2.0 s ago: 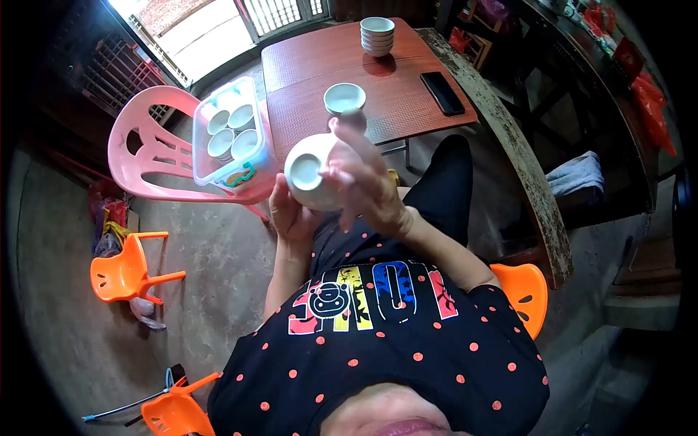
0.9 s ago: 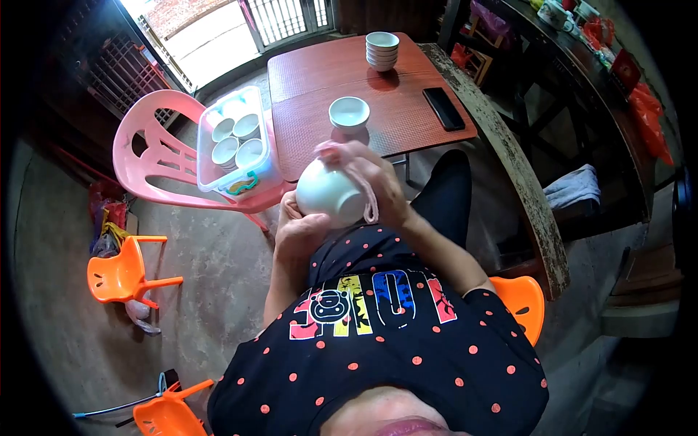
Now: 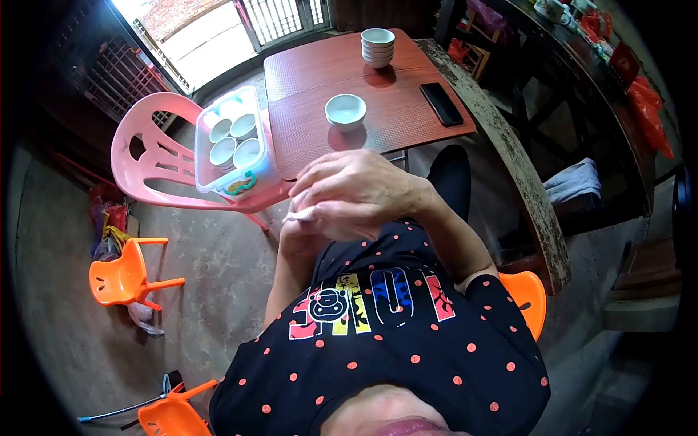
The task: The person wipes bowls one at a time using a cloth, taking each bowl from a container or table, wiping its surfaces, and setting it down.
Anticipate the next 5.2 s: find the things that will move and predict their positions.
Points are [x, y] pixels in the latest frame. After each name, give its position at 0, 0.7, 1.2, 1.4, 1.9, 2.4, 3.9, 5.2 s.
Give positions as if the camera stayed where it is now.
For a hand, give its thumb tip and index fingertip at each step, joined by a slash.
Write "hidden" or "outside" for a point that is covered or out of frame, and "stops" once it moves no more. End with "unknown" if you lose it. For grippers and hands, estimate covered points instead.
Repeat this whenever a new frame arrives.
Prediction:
white ceramic bowl: [324, 213] [320, 200] [320, 195] [301, 179] [323, 177] [305, 193] [322, 208] [325, 197]
pink cloth: [327, 221] [324, 187] [322, 183] [313, 192] [350, 163] [320, 181] [324, 213] [332, 186]
left hand: [312, 226]/[328, 177] [311, 215]/[321, 180] [282, 192]/[305, 161] [260, 187]/[286, 161] [314, 208]/[321, 179] [264, 203]/[291, 167] [308, 218]/[325, 181] [321, 208]/[329, 181]
right hand: [320, 208]/[309, 209] [315, 171]/[299, 171] [312, 170]/[292, 157] [316, 198]/[303, 169] [334, 154]/[317, 135] [321, 185]/[299, 161] [317, 197]/[298, 191] [317, 167]/[304, 167]

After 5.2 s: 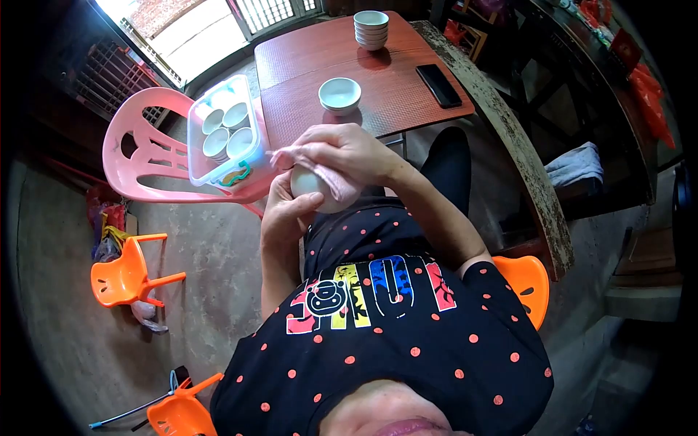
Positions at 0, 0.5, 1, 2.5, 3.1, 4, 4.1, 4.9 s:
white ceramic bowl: [318, 185] [313, 192] [321, 174] [321, 178] [315, 181] [326, 167] [324, 181] [321, 172]
pink cloth: [326, 173] [324, 192] [340, 159] [331, 170] [318, 174] [347, 151] [331, 168] [338, 154]
left hand: [315, 196]/[322, 167] [279, 191]/[300, 157] [326, 195]/[333, 169] [321, 193]/[326, 163] [302, 186]/[315, 156] [325, 190]/[333, 168] [306, 179]/[322, 160] [308, 194]/[320, 164]
right hand: [309, 154]/[296, 154] [305, 171]/[283, 163] [320, 137]/[305, 137] [312, 159]/[300, 156] [307, 150]/[295, 147] [331, 147]/[323, 131] [316, 146]/[304, 149] [318, 152]/[306, 133]

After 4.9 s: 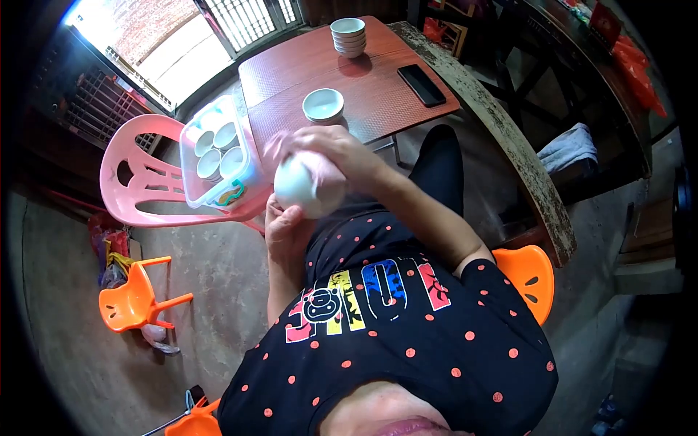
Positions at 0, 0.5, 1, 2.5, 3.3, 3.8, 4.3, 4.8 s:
white ceramic bowl: [305, 185] [297, 185] [297, 190] [321, 199] [292, 178] [292, 185] stops
pink cloth: [318, 167] [312, 166] [312, 174] [319, 191] [299, 197] [302, 206] [297, 201] [295, 208]
left hand: [294, 208]/[303, 177] [279, 205]/[290, 174] [267, 213]/[286, 171] [334, 218]/[333, 201] [282, 181]/[287, 150] [268, 180]/[296, 155] [267, 174]/[289, 166] [270, 174]/[291, 168]
right hand: [299, 167]/[286, 150] [298, 141]/[278, 147] [299, 149]/[277, 151] [304, 175]/[301, 168] [297, 184]/[305, 170] [314, 215]/[305, 204] [307, 221]/[296, 204] [302, 228]/[293, 204]

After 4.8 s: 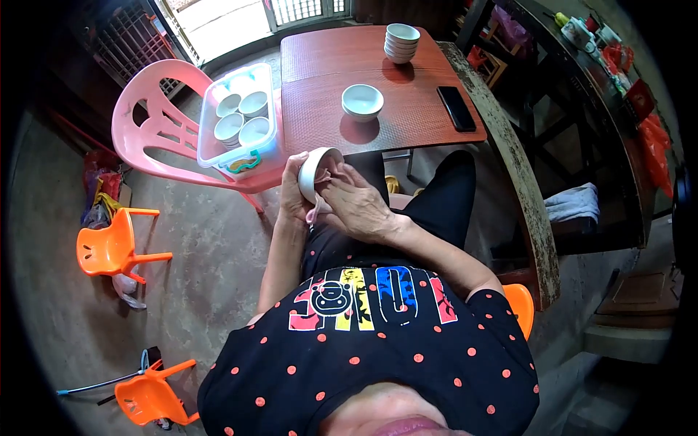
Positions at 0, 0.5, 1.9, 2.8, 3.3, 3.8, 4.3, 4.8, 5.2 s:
white ceramic bowl: [318, 174] [323, 174] [391, 150] [373, 158] [353, 162] [370, 167] [378, 167] [367, 169] [363, 167]
pink cloth: [321, 194] [322, 205] [403, 159] [379, 185] [360, 169] [392, 165] [398, 163] [364, 193] [370, 189]
left hand: [301, 153]/[324, 153] [306, 153]/[327, 148] [383, 130]/[396, 140] [366, 138]/[376, 135] [321, 128]/[360, 126] [367, 154]/[364, 137] [376, 157]/[373, 141] [357, 148]/[370, 151] [350, 146]/[363, 144]
right hand: [322, 216]/[319, 190] [326, 209]/[321, 195] [394, 179]/[402, 151] [376, 194]/[372, 182] [361, 191]/[355, 183] [384, 177]/[370, 180] [394, 173]/[377, 177] [364, 212]/[356, 196] [368, 203]/[360, 197]

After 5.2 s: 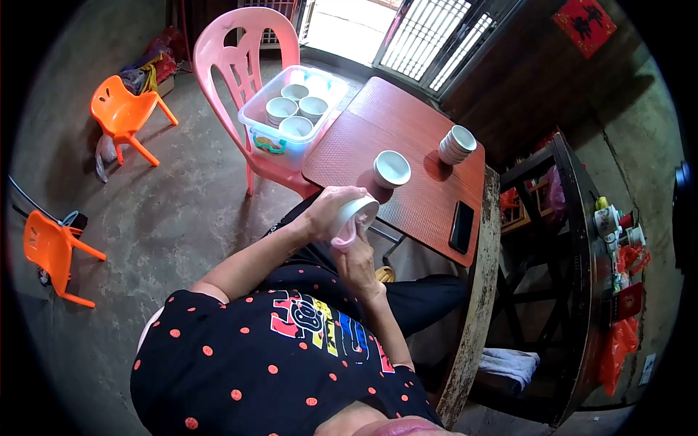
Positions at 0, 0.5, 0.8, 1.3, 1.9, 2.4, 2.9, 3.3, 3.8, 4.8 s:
white ceramic bowl: [354, 216] [363, 207] [365, 212] [345, 206] [349, 208] [344, 201] [358, 196] [370, 203] [361, 213] [381, 221]
pink cloth: [347, 235] [369, 223] [357, 240] [341, 222] [339, 237] [337, 214] [367, 217] [387, 220] [380, 227] [397, 238]
left hand: [357, 192]/[368, 199] [367, 202]/[373, 189] [367, 198]/[376, 196] [350, 170]/[365, 186] [353, 182]/[370, 188] [346, 161]/[368, 184] [349, 167]/[371, 181] [373, 212]/[382, 177] [362, 229]/[382, 192] [381, 220]/[386, 200]
right hand: [337, 245]/[335, 235] [352, 235]/[348, 230] [348, 241]/[344, 236] [333, 237]/[335, 222] [333, 241]/[333, 229] [340, 238]/[335, 221] [349, 224]/[352, 217] [374, 221]/[366, 217] [375, 228]/[365, 220] [390, 235]/[383, 226]

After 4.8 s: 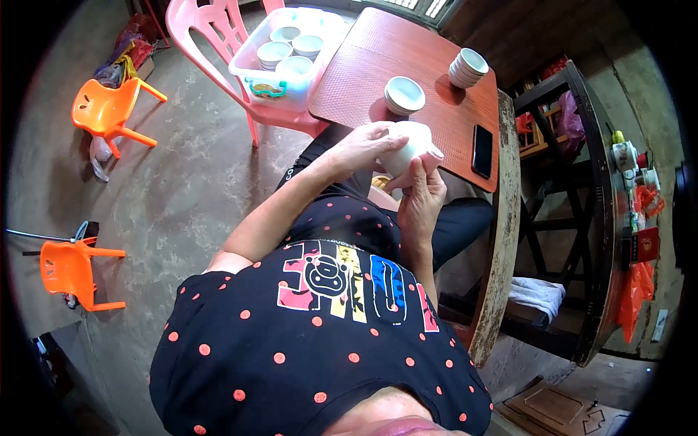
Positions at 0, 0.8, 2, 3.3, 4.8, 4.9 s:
white ceramic bowl: [407, 148] [409, 157] [396, 176] [415, 173] [422, 180] [419, 182]
pink cloth: [426, 165] [431, 168] [420, 189] [426, 167] [445, 159] [438, 160]
left hand: [408, 147]/[407, 125] [401, 180]/[422, 131] [397, 147]/[401, 146] [417, 187]/[424, 182] [410, 204]/[423, 192] [405, 207]/[417, 198]
right hand: [419, 162]/[410, 153] [424, 169]/[416, 160] [428, 176]/[410, 170] [436, 154]/[422, 134] [433, 158]/[426, 157] [430, 158]/[425, 161]

